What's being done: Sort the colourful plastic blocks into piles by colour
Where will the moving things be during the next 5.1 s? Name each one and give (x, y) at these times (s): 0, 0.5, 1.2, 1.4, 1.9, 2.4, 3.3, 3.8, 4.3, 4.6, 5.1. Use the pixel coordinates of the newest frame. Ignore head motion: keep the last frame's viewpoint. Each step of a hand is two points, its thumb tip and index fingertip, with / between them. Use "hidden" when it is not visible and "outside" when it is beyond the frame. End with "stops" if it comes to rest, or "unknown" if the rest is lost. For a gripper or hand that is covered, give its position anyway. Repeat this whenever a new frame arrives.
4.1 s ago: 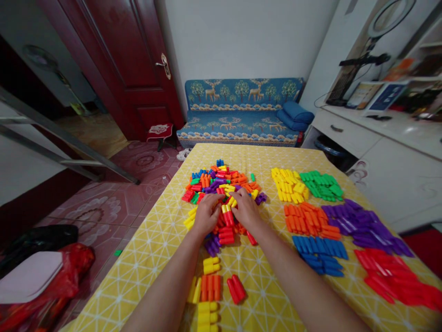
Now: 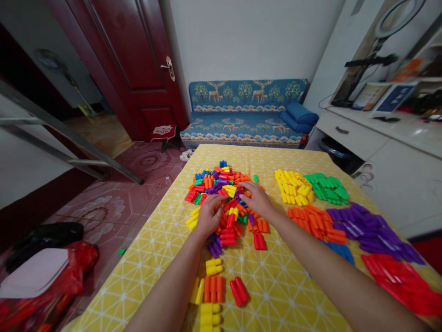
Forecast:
yellow block: (231, 191) (231, 195) (288, 190) (309, 181) (303, 183) hidden hidden hidden hidden hidden hidden
red double block: (239, 291) (239, 291) (239, 291) (239, 291) (239, 291) (239, 291) (241, 295) (231, 240) (224, 203) (223, 204) (229, 200)
left hand: (222, 205)/(229, 199) (219, 208)/(225, 192) (223, 205)/(228, 199) (223, 205)/(229, 198) (222, 205)/(228, 199) (222, 204)/(228, 198) (250, 312)/(261, 260) (229, 212)/(235, 196) (222, 192)/(232, 188) (217, 192)/(230, 186) (225, 196)/(229, 188)
right hand: (242, 194)/(236, 184) (232, 196)/(228, 191) (282, 194)/(283, 187) (305, 179)/(308, 176) (303, 179)/(306, 180) (240, 209)/(244, 197) (258, 205)/(250, 200) (263, 206)/(255, 205) (235, 224)/(241, 199) (231, 228)/(229, 207) (238, 216)/(236, 203)

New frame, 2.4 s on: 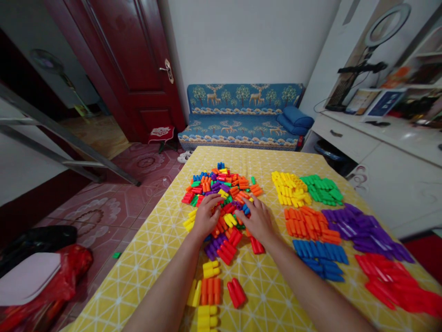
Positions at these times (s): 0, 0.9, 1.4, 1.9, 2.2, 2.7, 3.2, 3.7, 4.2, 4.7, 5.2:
red double block: (236, 292) (238, 296) (228, 241) (222, 205) (221, 206) (227, 201) hidden hidden hidden hidden hidden
small red block: hidden hidden hidden hidden hidden hidden hidden (243, 208) (238, 210) (333, 226) (378, 253)
left hand: (220, 205)/(226, 200) (247, 313)/(258, 261) (227, 214)/(233, 198) (219, 194)/(230, 189) (215, 193)/(227, 187) (223, 197)/(226, 190) (196, 195)/(198, 188) (237, 217)/(240, 203) (234, 213)/(237, 205) stops
right hand: (237, 210)/(241, 198) (255, 207)/(247, 201) (260, 207)/(252, 206) (233, 225)/(238, 200) (228, 229)/(226, 208) (236, 217)/(234, 205) (233, 218)/(232, 205) (243, 214)/(244, 206) (240, 214)/(240, 205) (335, 229)/(327, 220) (373, 244)/(370, 244)

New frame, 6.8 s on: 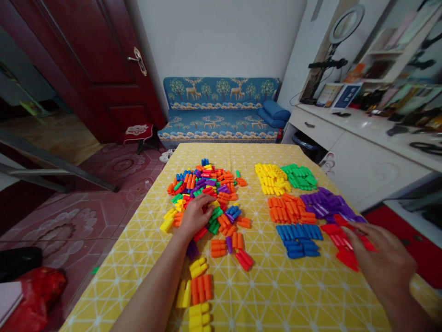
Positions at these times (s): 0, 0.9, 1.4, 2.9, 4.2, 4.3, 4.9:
small purple block: hidden hidden (232, 213) (314, 189) hidden hidden hidden
right hand: (345, 230)/(345, 225) (238, 223)/(223, 209) (232, 214)/(227, 211) (317, 187)/(311, 188) (218, 222)/(217, 201) (220, 221)/(217, 202) (226, 211)/(223, 200)

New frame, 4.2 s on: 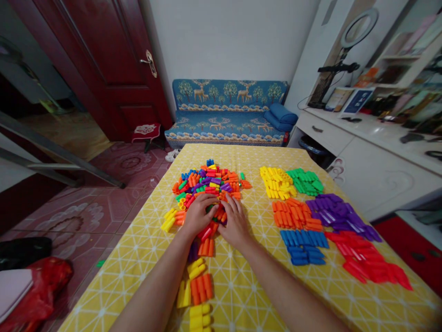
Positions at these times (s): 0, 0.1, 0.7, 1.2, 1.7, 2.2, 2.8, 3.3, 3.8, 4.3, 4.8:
yellow block: hidden hidden (213, 207) (213, 207) (215, 215) (220, 210) (287, 181) hidden hidden hidden hidden
left hand: (218, 205)/(221, 201) (218, 208)/(223, 200) (214, 210)/(222, 202) (211, 200)/(216, 197) (214, 203)/(218, 200) (214, 202)/(219, 200) (214, 202)/(219, 201) (201, 196)/(195, 186) (217, 210)/(219, 194) (217, 208)/(223, 193) (218, 207)/(222, 194)
right hand: (221, 223)/(220, 201) (223, 222)/(220, 202) (229, 212)/(226, 201) (223, 217)/(221, 204) (216, 220)/(214, 210) (222, 215)/(221, 210) (279, 181)/(283, 176) (232, 207)/(233, 199) (225, 219)/(224, 195) (227, 212)/(230, 193) (230, 210)/(232, 194)

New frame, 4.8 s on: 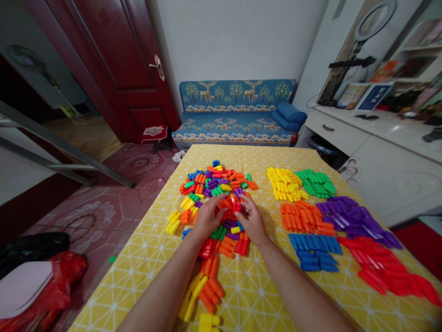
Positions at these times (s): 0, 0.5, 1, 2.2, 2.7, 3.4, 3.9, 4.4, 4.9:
red block: (233, 207) (239, 212) (354, 224) hidden hidden hidden hidden hidden hidden
small orange block: hidden hidden hidden (236, 216) (235, 217) (316, 210) hidden hidden hidden
left hand: (225, 208)/(228, 195) (228, 208)/(226, 201) (224, 207)/(225, 200) (232, 216)/(233, 213) (232, 216)/(233, 212) (231, 214)/(232, 210) (228, 214)/(229, 201) (225, 214)/(230, 203) (228, 216)/(234, 207)
right hand: (236, 212)/(239, 196) (239, 210)/(239, 205) (353, 223)/(354, 217) (236, 219)/(234, 212) (235, 222)/(236, 215) (313, 208)/(318, 206) (245, 216)/(247, 202) (233, 215)/(229, 206) (235, 216)/(233, 197)

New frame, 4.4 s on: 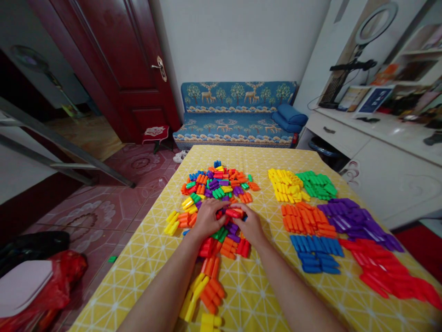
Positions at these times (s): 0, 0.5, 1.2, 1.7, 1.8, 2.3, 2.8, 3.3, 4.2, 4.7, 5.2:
orange block: hidden hidden (233, 211) (235, 210) (237, 209) (293, 197) (287, 202) hidden hidden hidden hidden
orange double block: hidden hidden hidden hidden hidden hidden hidden hidden (238, 207) (234, 208) (303, 203)
right hand: (234, 216)/(230, 206) (236, 217)/(235, 198) (232, 215)/(231, 205) (234, 214)/(233, 205) (235, 214)/(236, 204) (288, 199)/(290, 193) (279, 202)/(276, 197) (238, 210)/(239, 191) (237, 212)/(239, 205) (237, 210)/(237, 205) (309, 202)/(309, 200)

